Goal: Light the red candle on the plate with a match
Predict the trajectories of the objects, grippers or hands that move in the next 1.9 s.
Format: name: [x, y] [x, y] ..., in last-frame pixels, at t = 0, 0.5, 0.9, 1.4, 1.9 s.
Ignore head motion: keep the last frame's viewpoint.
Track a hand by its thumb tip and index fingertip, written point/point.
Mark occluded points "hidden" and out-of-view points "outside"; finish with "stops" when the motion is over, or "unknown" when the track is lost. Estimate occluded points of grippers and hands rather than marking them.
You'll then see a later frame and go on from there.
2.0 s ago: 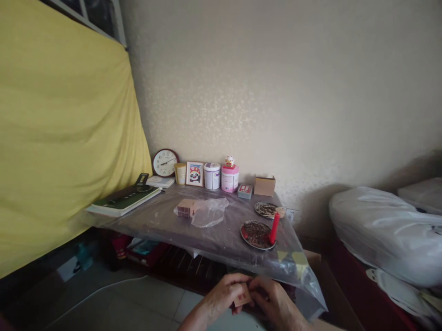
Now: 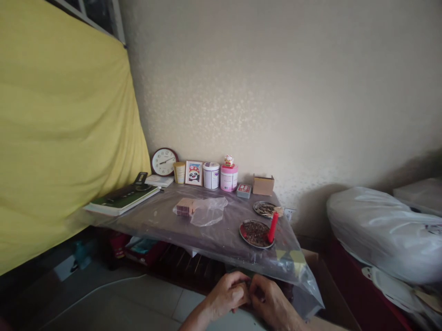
small brown matchbox: [243, 294] [241, 288] [241, 282] [244, 284] [250, 288]
wooden matchstick: hidden hidden [249, 271] [251, 274] [257, 274]
left hand: [245, 290]/[253, 283] [243, 281]/[249, 273] [243, 270]/[247, 265] [246, 278]/[250, 266] [250, 296]/[254, 270]
right hand: [257, 297]/[251, 299] [253, 285]/[254, 290] [251, 275]/[253, 280] [253, 274]/[256, 278] [261, 275]/[265, 277]

